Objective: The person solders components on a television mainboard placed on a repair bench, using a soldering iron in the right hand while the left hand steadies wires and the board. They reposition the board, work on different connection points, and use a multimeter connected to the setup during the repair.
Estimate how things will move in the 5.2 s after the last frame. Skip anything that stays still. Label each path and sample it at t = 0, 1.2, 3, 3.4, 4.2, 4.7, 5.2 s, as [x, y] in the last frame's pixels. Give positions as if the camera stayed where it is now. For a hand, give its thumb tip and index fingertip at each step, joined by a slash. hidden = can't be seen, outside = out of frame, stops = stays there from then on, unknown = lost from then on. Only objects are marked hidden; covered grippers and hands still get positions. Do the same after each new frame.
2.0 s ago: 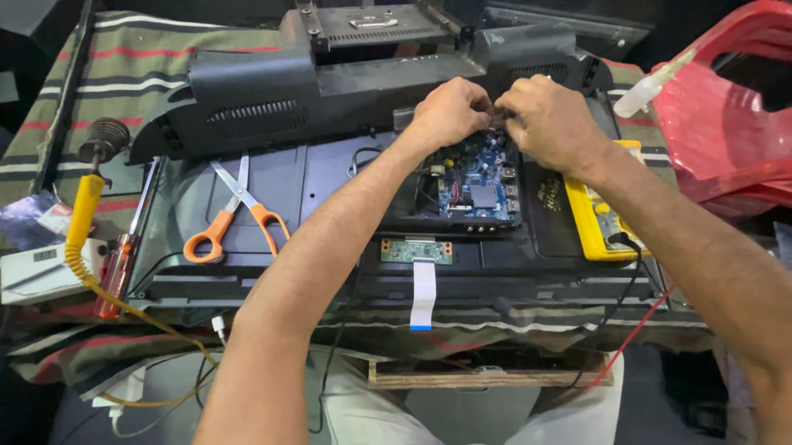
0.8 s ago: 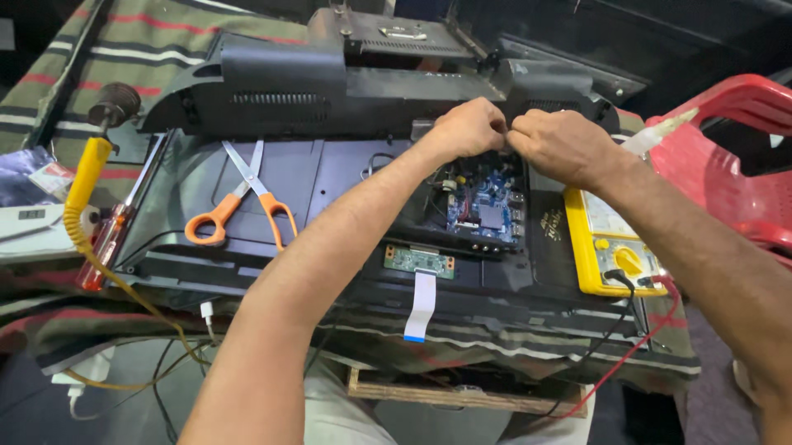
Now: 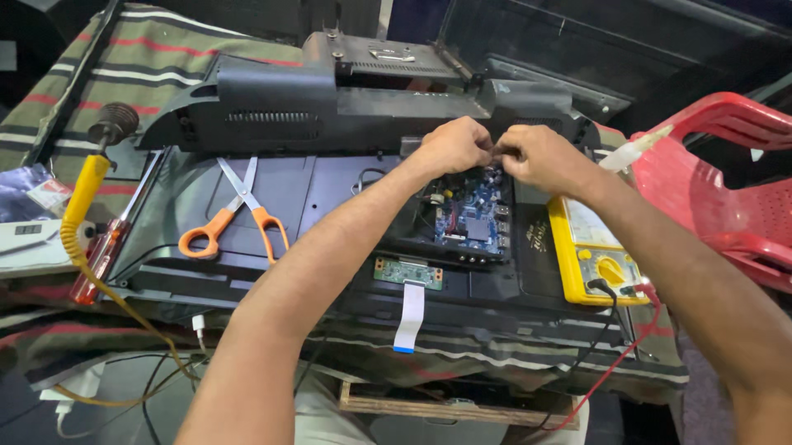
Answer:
yellow soldering iron: [93, 174] [93, 174] [93, 174] [93, 174] [87, 189] [84, 181] [512, 300]
thin wire with white connector: [495, 151] [495, 152] [518, 153] stops
small packet of solder wire: [49, 195] [49, 195] [49, 195] [51, 202] outside outside [324, 116]
left hand: [488, 163]/[488, 153] [489, 167]/[485, 156] [393, 259]/[399, 239] [37, 184]/outside outside outside [352, 115]/[351, 106]
right hand: [506, 162]/[500, 154] [502, 156]/[500, 158] [532, 206]/[541, 183] [475, 278]/[461, 262] [118, 245]/[55, 193] [85, 213]/[65, 190] [522, 332]/[530, 321]

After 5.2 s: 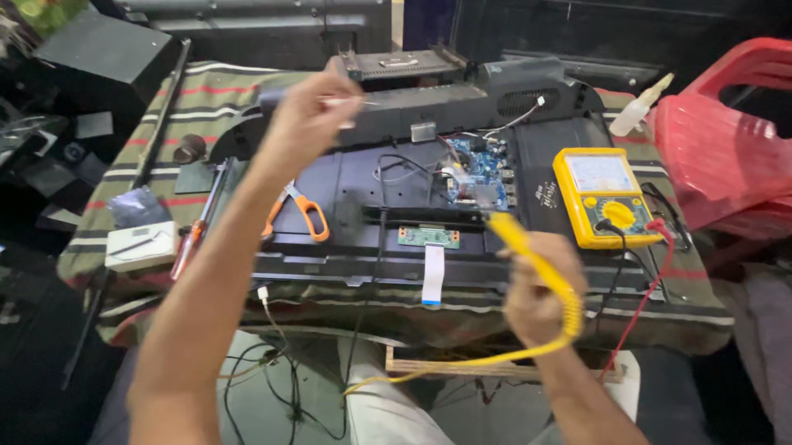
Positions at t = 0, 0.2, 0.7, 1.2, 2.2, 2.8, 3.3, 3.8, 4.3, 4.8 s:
yellow soldering iron: [507, 230] [584, 221] [556, 192] [541, 189] [535, 185] stops
small packet of solder wire: [339, 109] [443, 105] [474, 109] [478, 112] stops
left hand: [359, 103]/[359, 96] [462, 114]/[459, 109] [487, 116]/[485, 112] [490, 116]/[489, 114] stops
right hand: [519, 256]/[525, 245] [594, 242]/[607, 231] [562, 205]/[573, 193] [547, 199]/[553, 188] [540, 195]/[547, 188] stops

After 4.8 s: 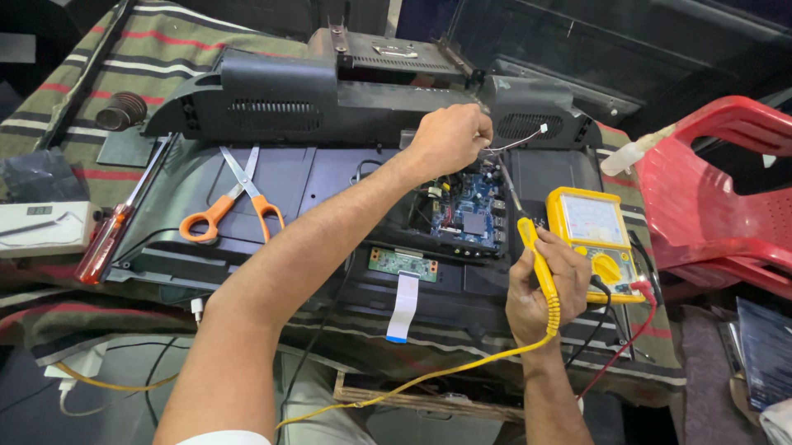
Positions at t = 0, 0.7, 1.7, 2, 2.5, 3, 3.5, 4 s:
yellow soldering iron: [527, 234] [529, 233] [549, 241] [552, 239] [328, 225] [80, 173] [102, 165] [99, 161]
left hand: [483, 142]/[483, 143] [484, 142]/[484, 143] [481, 141]/[480, 139] [492, 130]/[483, 126] [313, 282]/[320, 249] [62, 189]/[19, 172] [107, 216]/[74, 159] [381, 201]/[379, 194]
right hand: [531, 246]/[541, 241] [532, 246]/[542, 242] [552, 262]/[566, 256] [551, 261]/[567, 257] [315, 276]/[326, 253] [316, 299]/[307, 284] [503, 261]/[506, 257] [530, 183]/[526, 181]

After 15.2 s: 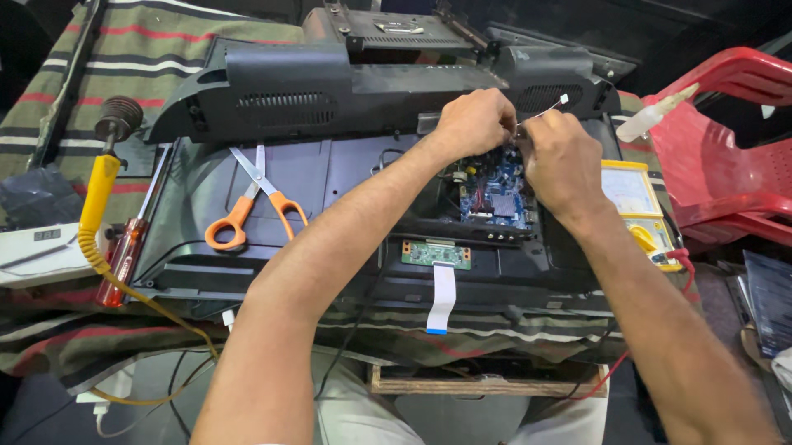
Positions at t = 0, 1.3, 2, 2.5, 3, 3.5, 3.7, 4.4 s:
right hand: [525, 142]/[525, 134] [523, 136]/[517, 141] [533, 152]/[523, 140] [529, 150]/[529, 145] [530, 128]/[531, 127] [524, 144]/[520, 133] [524, 140]/[516, 128] [508, 143]/[518, 136]

